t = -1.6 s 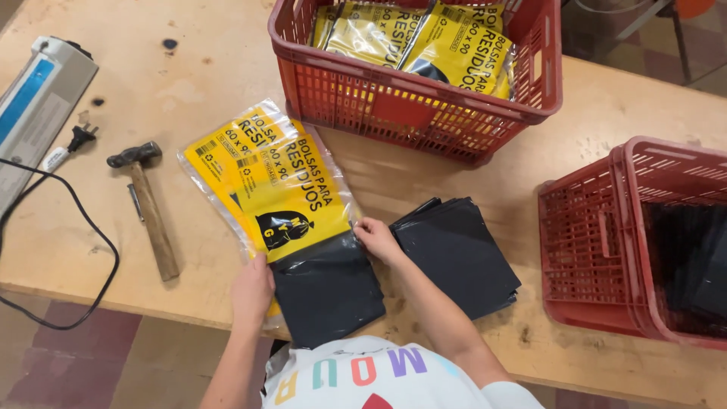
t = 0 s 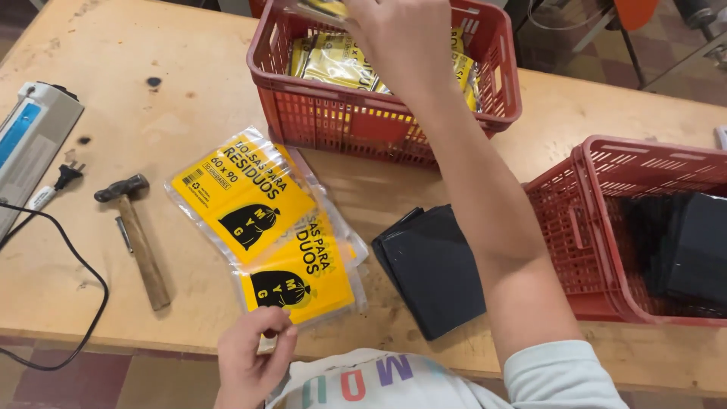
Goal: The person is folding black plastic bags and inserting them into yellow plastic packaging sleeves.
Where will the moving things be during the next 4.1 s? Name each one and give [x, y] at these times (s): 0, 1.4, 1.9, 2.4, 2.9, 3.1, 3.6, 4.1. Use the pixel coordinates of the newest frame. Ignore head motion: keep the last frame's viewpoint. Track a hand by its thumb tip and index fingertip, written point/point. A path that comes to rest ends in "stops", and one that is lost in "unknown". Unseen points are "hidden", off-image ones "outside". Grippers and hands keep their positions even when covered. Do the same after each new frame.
yellow packaging sleeve: [240, 194] [243, 183] [255, 211] [249, 213] [251, 210] [247, 206] [256, 220] [246, 217]
folded black plastic bag: [437, 270] [449, 259] [357, 275] [367, 278] [380, 287] [380, 286] [341, 262] [346, 252]
left hand: [289, 326]/[288, 326] [272, 233]/[273, 229] [331, 248]/[325, 246] [303, 261]/[303, 251] [289, 244]/[288, 250] [277, 229]/[278, 232] [303, 269]/[295, 247] [291, 264]/[284, 248]

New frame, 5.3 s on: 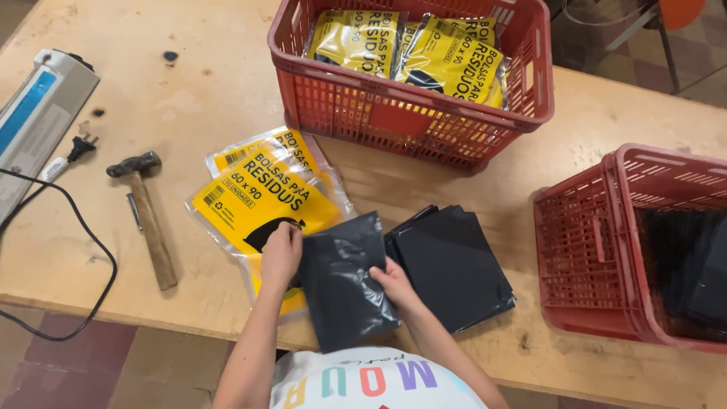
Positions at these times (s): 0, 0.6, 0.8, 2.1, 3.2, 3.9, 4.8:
yellow packaging sleeve: [261, 207] [259, 205] [259, 201] [291, 236] [411, 58] [419, 63] [419, 63]
folded black plastic bag: [348, 282] [321, 283] [316, 289] [268, 263] hidden hidden hidden
yellow packaging sleeve: [290, 299] [290, 299] [290, 299] [290, 299] [295, 244] [302, 248] [255, 193]
folded black plastic bag: [454, 269] [454, 269] [454, 269] [454, 269] [454, 269] [441, 260] [322, 261]
left hand: [301, 233]/[297, 234] [292, 247]/[292, 243] [299, 228]/[299, 221] [197, 272]/[196, 267] [277, 273]/[279, 258] [276, 211]/[266, 202] [297, 235]/[299, 230]
right hand: [367, 269]/[366, 262] [340, 229]/[350, 220] [324, 230]/[333, 216] [347, 228]/[345, 240] [365, 154]/[367, 151] [412, 282]/[416, 266] [350, 278]/[363, 257]

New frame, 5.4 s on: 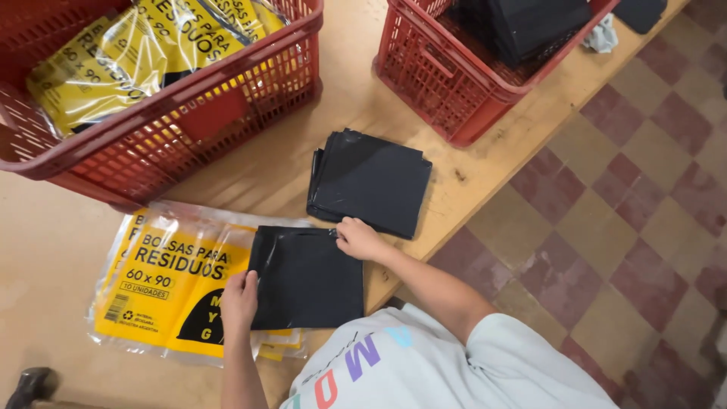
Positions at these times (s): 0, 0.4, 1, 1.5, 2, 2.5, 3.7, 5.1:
yellow packaging sleeve: [187, 282] [187, 282] [191, 291] [180, 282] [175, 278] [178, 276] [189, 276] [246, 272]
folded black plastic bag: [307, 277] [317, 282] [325, 260] [313, 273] [295, 262] [313, 269] [300, 307] [205, 327]
left hand: [254, 270]/[250, 274] [274, 277]/[270, 274] [252, 310]/[240, 307] [222, 281]/[228, 281] [250, 289]/[233, 281] [246, 277]/[243, 282] [246, 269]/[242, 267] [200, 353]/[195, 354]
right hand: [337, 242]/[345, 241] [319, 254]/[312, 216] [353, 221]/[349, 216] [339, 234]/[336, 232] [313, 227]/[306, 227] [333, 233]/[326, 230] [308, 268]/[300, 261] [290, 229]/[300, 241]

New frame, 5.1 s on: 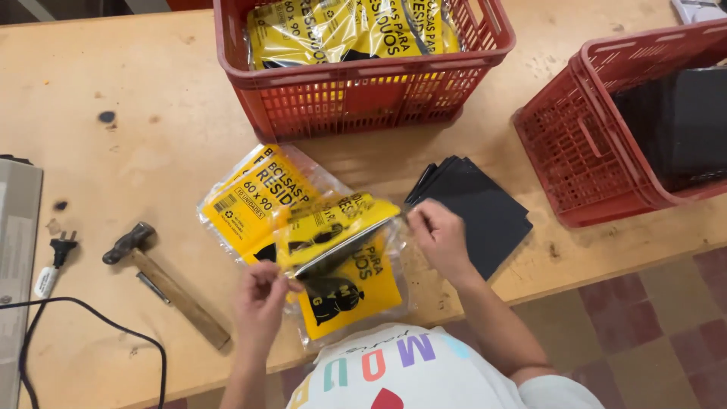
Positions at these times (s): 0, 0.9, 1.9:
yellow packaging sleeve: [337, 233] outside [310, 29]
yellow packaging sleeve: [350, 290] [341, 258] [297, 215]
left hand: [287, 276]/[284, 274] [355, 297]/[354, 280] [383, 242]/[375, 228]
right hand: [410, 215]/[411, 230] outside [445, 245]/[443, 240]

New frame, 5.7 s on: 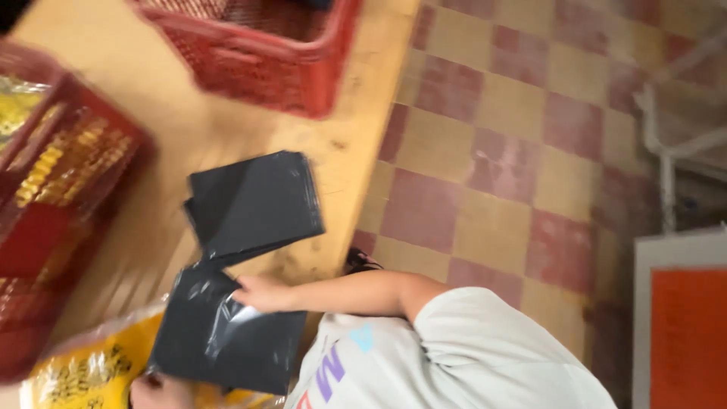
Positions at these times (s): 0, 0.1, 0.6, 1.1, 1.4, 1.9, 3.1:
yellow packaging sleeve: [97, 369] [101, 396] outside [119, 400] [138, 392] [162, 379] outside
folded black plastic bag: [227, 329] [235, 325] [255, 361] [252, 362] [256, 376] [204, 390] hidden
yellow packaging sleeve: hidden hidden hidden hidden hidden [239, 387] [200, 366]
left hand: [159, 358]/[153, 371] [154, 372]/[152, 370] [177, 376]/[171, 382] [185, 386]/[183, 385] outside outside [260, 357]/[218, 344]
right hand: [233, 294]/[243, 297] [237, 289]/[243, 292] [222, 341]/[222, 334] [178, 315]/[195, 300] [213, 323]/[225, 316] [199, 312]/[192, 318] outside

